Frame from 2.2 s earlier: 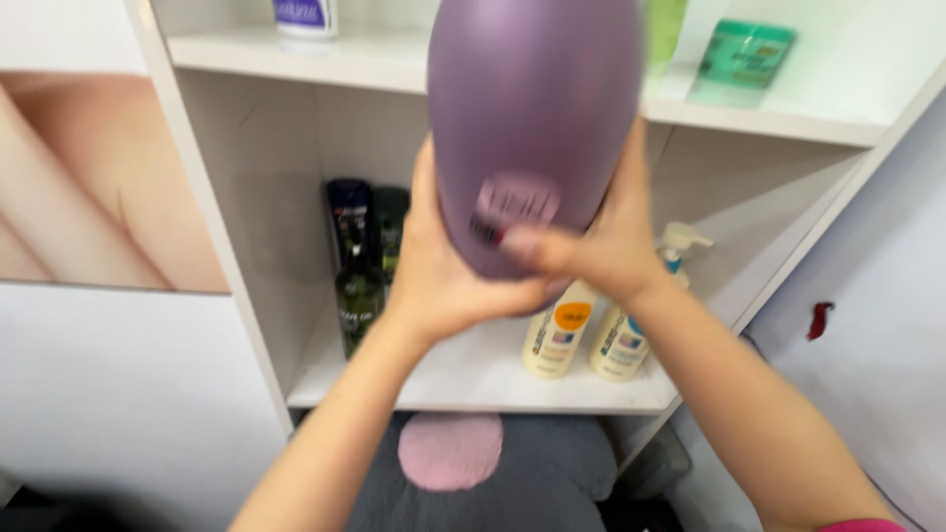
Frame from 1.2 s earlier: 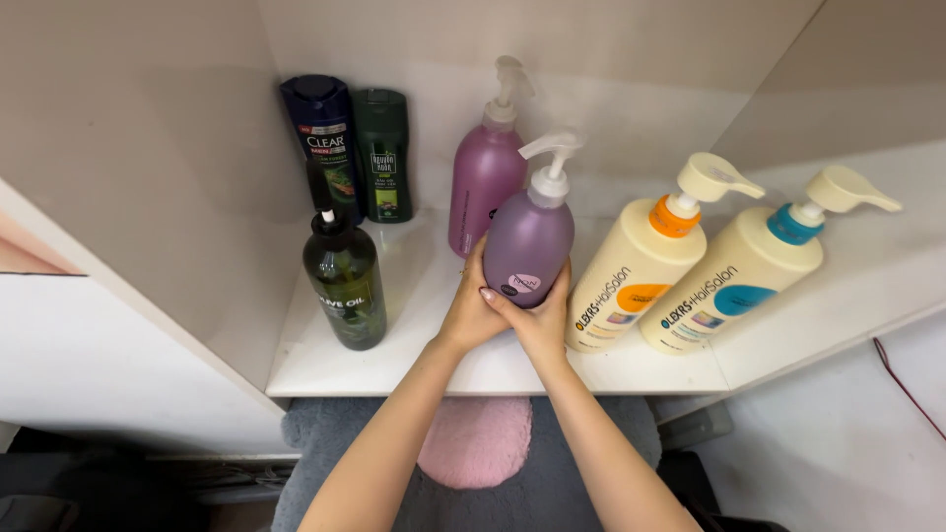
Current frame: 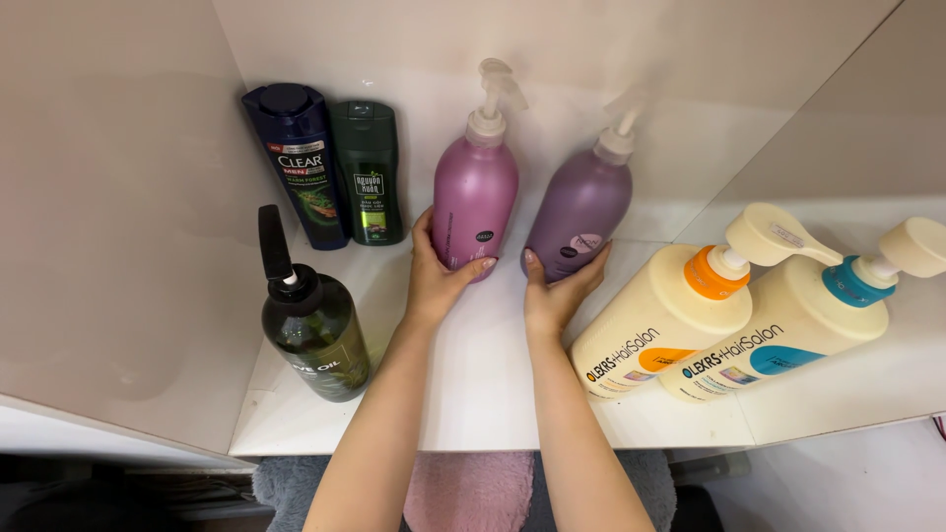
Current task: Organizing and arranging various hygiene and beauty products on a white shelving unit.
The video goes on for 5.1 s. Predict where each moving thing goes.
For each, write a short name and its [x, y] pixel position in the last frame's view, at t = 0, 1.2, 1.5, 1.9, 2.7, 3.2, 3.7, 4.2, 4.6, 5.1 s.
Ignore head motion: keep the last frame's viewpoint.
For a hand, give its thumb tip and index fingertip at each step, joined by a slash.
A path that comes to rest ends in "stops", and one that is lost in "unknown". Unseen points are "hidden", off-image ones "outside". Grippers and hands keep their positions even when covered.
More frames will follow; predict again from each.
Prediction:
pink pump bottle: [475, 197] [503, 224] [506, 237] [508, 233] [501, 218] [503, 254] [495, 216] [477, 206] [477, 211] [475, 216]
left hand: [493, 261]/[438, 207] [499, 309]/[457, 223] [501, 314]/[476, 247] [513, 295]/[463, 230] [510, 290]/[449, 228] [502, 328]/[467, 245] [508, 292]/[434, 230] [489, 284]/[439, 214] [487, 289]/[438, 224] [478, 287]/[432, 223]

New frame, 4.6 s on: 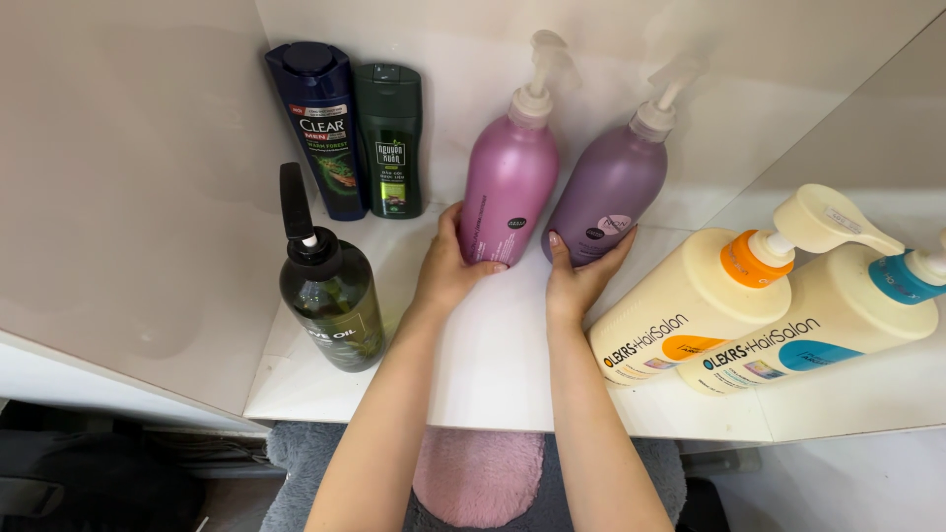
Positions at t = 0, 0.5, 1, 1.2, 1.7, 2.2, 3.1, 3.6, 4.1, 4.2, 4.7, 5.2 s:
purple pump bottle: [609, 188] [609, 191] [610, 197] [610, 202] [639, 244] stops
pink pump bottle: [507, 185] [507, 190] [497, 191] [497, 198] [510, 216] stops
dark brown bottle with white label: hidden hidden hidden hidden hidden hidden outside outside outside outside [548, 479] [513, 266]
left hand: [507, 268]/[462, 201] [499, 266]/[457, 200] [491, 265]/[443, 205] [492, 272]/[435, 207] [476, 336]/[450, 296] [482, 440]/[485, 390] outside outside outside outside [517, 485]/[532, 434] [538, 313]/[487, 246]
right hand: [552, 235]/[634, 224] [550, 235]/[629, 228] [554, 236]/[629, 232] [546, 241]/[628, 244] [490, 331]/[508, 294] [496, 443]/[499, 395] outside outside outside outside [556, 486]/[568, 402] [520, 424]/[524, 392]

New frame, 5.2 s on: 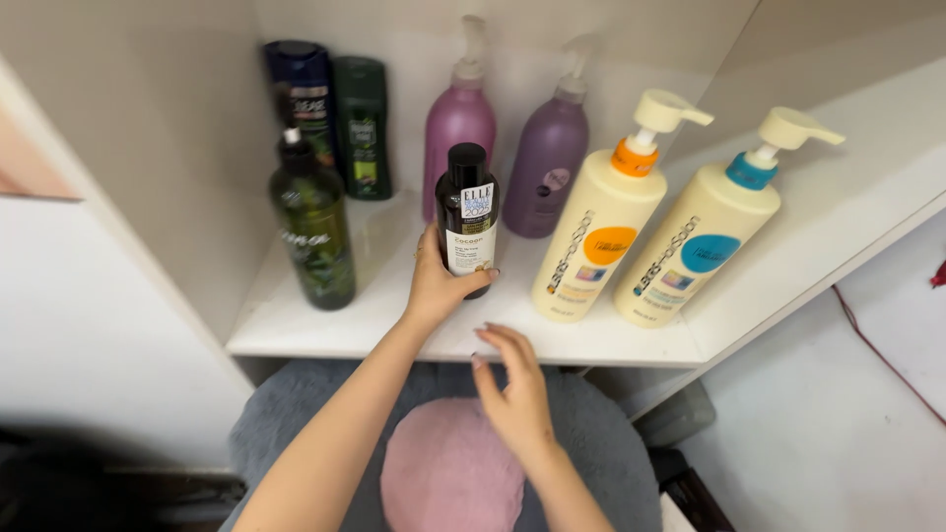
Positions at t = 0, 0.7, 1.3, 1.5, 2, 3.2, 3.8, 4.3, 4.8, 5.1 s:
dark brown bottle with white label: [469, 225] [566, 206] [659, 182] [662, 179] [691, 212] stops
black Cocoon tube: [692, 495] hidden hidden hidden hidden [680, 490] [643, 452] [504, 348] hidden outside
left hand: [493, 273]/[451, 224] [529, 279]/[518, 273] [576, 225]/[587, 244] [569, 212]/[584, 232] [552, 189]/[577, 215] [522, 455]/[527, 431] [542, 472]/[574, 465] [487, 398]/[482, 347] outside outside
right hand: [481, 359]/[483, 332] [615, 335]/[633, 320] [590, 329]/[611, 295] [576, 342]/[611, 297] [548, 319]/[582, 294] [685, 505]/[709, 491] [730, 398]/[704, 394] [496, 352]/[517, 282] unknown

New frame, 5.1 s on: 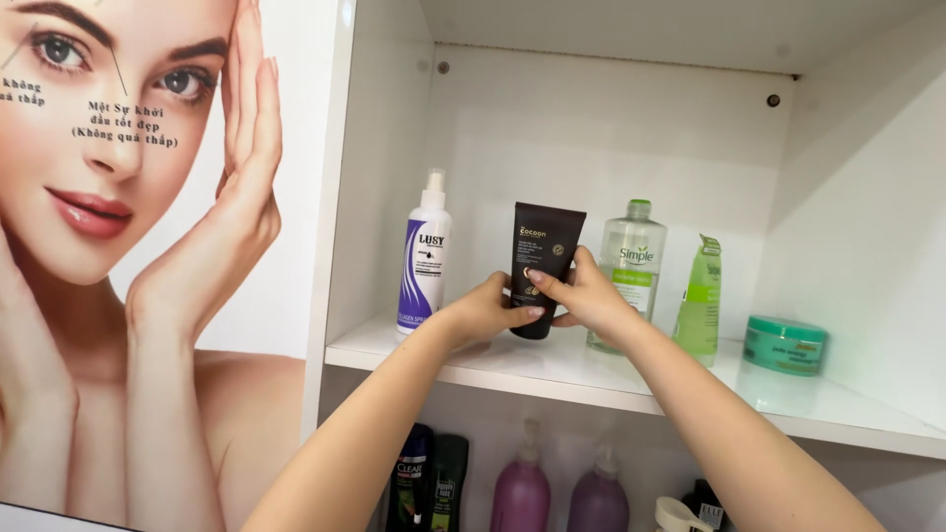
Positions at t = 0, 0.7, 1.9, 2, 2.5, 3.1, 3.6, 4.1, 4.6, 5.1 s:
black Cocoon tube: [542, 266] [536, 276] [522, 267] stops
green Simple facial wash tube: [699, 300] [699, 300] [688, 298] [686, 296] [707, 300] [844, 274] [832, 293] [781, 309] [772, 308] [772, 308]
teal massage cream jar: [783, 346] [783, 346] [783, 346] [783, 346] [783, 346] [753, 348] [718, 338] [676, 313] [544, 296] [432, 303]
left hand: [539, 312]/[511, 287] [458, 288]/[400, 218] [628, 325]/[592, 298] [625, 323]/[592, 297] [624, 328]/[598, 308] [761, 385]/[728, 343] [745, 339]/[696, 312] [695, 310]/[649, 277] [555, 291]/[504, 222] [452, 302]/[402, 241]
right hand: [534, 271]/[556, 259] [522, 312]/[549, 271] [691, 277]/[710, 284] [690, 302]/[725, 278] [676, 334]/[704, 308] [784, 311]/[839, 266] [776, 290]/[826, 261] [739, 334]/[757, 320] [639, 293]/[658, 299] [500, 295]/[544, 262]

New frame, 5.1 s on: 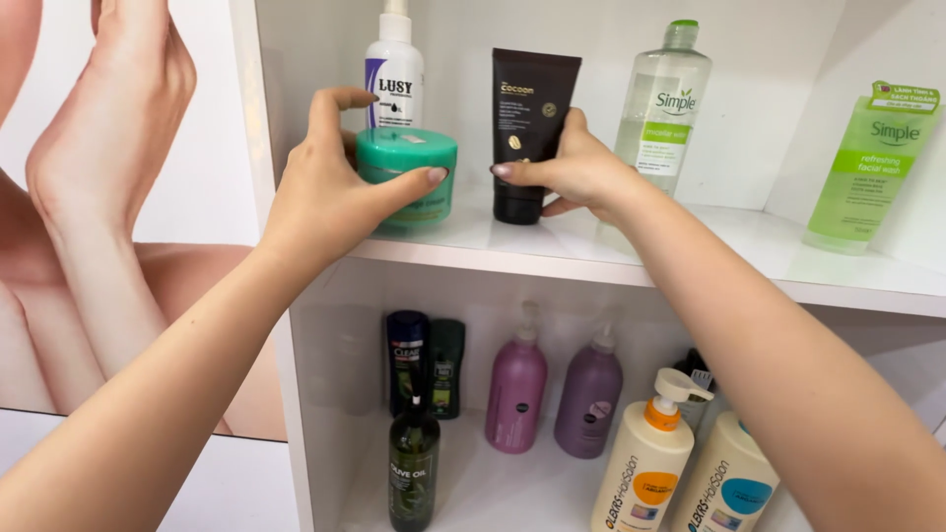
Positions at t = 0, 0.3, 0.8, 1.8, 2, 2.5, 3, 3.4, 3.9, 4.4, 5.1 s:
black Cocoon tube: [529, 133] [537, 134] [550, 138] [550, 138] [550, 138] [550, 138] [550, 138] [550, 138] [566, 133] [725, 157] [758, 151]
clear Simple micellar water bottle: [659, 126] [659, 126] [659, 126] [659, 126] [659, 126] [659, 126] [659, 126] [659, 126] [659, 126] [659, 126] [639, 137]
green Simple facial wash tube: [872, 170] [872, 170] [846, 174] outside outside [768, 115] [751, 80] [503, 76] [462, 105] [496, 116] [493, 133]
teal massage cream jar: [406, 177] [403, 172] [653, 182] [806, 230] [817, 229] [852, 224] stops
left hand: [436, 178]/[363, 96] [436, 170]/[358, 97] [659, 168]/[575, 68] [839, 226]/[765, 175] [828, 247]/[765, 169] [656, 151]/[618, 57] [715, 162]/[626, 71] [539, 74]/[507, 45] [491, 130]/[471, 108] [521, 137]/[494, 126] [513, 154]/[486, 144]
right hand: [498, 169]/[550, 125] [506, 176]/[561, 125] [810, 155]/outside [861, 124]/outside [862, 132]/outside [707, 147]/[780, 99] [666, 142]/[757, 60] [557, 129]/[627, 25] [563, 149]/[579, 136] [711, 164]/[725, 159] [610, 190]/[655, 153]

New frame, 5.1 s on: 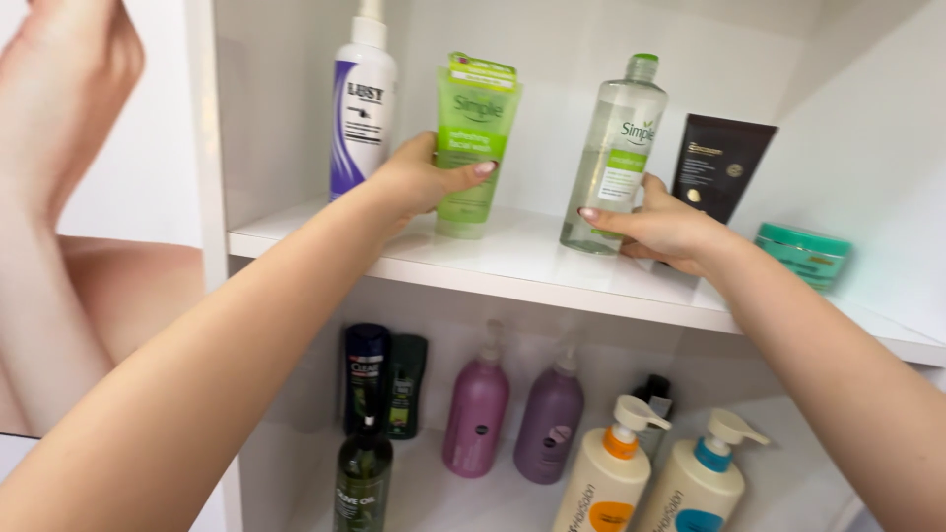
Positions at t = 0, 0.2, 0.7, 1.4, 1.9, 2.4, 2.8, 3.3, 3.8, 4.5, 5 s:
clear Simple micellar water bottle: [613, 160] [592, 160] [591, 158] [592, 154] [596, 152] [599, 150] [594, 150] [603, 131] [590, 186] hidden hidden
green Simple facial wash tube: [473, 145] [474, 150] [477, 146] [471, 143] [471, 143] [470, 137] [464, 137] [483, 112] [483, 112] hidden hidden
dark green olive oil bottle: [362, 483] [362, 483] [362, 483] [362, 483] [362, 483] [362, 483] [362, 483] [362, 483] [362, 483] [389, 451] [384, 460]
left hand: [492, 167]/[465, 155] [490, 177]/[458, 158] [491, 179]/[446, 162] [392, 187]/[323, 64] [372, 171]/[320, 69] [488, 218]/[422, 150] [480, 227]/[422, 169] [499, 156]/[435, 67] [401, 469]/[368, 445] [402, 513]/[361, 460] [395, 528]/[361, 467]
right hand: [584, 209]/[626, 176] [558, 220]/[573, 187] [548, 220]/[560, 189] [559, 209]/[612, 175] [569, 213]/[613, 177] [567, 214]/[611, 178] [565, 213]/[610, 180] [576, 199]/[635, 141] [480, 434]/[484, 410] [377, 514]/[393, 469] [380, 520]/[397, 465]

